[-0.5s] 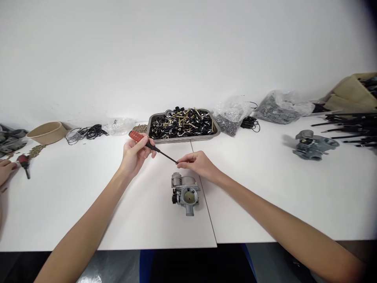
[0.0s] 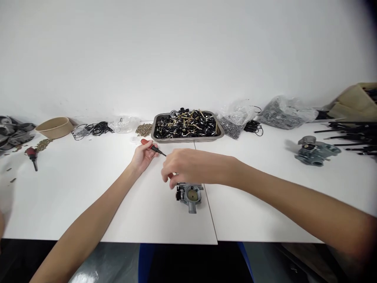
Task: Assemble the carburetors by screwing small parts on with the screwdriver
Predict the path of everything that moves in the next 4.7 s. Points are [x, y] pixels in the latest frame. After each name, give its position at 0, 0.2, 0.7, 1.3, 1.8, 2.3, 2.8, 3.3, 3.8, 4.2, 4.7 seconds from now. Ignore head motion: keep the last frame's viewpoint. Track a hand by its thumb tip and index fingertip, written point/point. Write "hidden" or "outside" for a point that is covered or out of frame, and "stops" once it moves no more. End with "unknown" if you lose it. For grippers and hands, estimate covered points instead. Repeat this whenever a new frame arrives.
red-handled screwdriver: [154, 148] [154, 147] [153, 147] [153, 148] [143, 140] [151, 114] [182, 147] [189, 152] [194, 155] [212, 158] [206, 159]
left hand: [153, 141]/[153, 145] [153, 141]/[152, 145] [153, 141]/[152, 144] [152, 142]/[151, 144] [138, 134]/[136, 134] [146, 98]/[152, 96] [188, 138]/[185, 132] [199, 147]/[196, 143] [205, 150]/[203, 149] [217, 159]/[236, 133] [208, 157]/[230, 142]
right hand: [171, 182]/[172, 185] [171, 188]/[169, 186] [170, 187]/[170, 187] [168, 192]/[180, 188] [200, 220]/[175, 184] [188, 214]/[176, 195] [187, 209]/[177, 196] stops

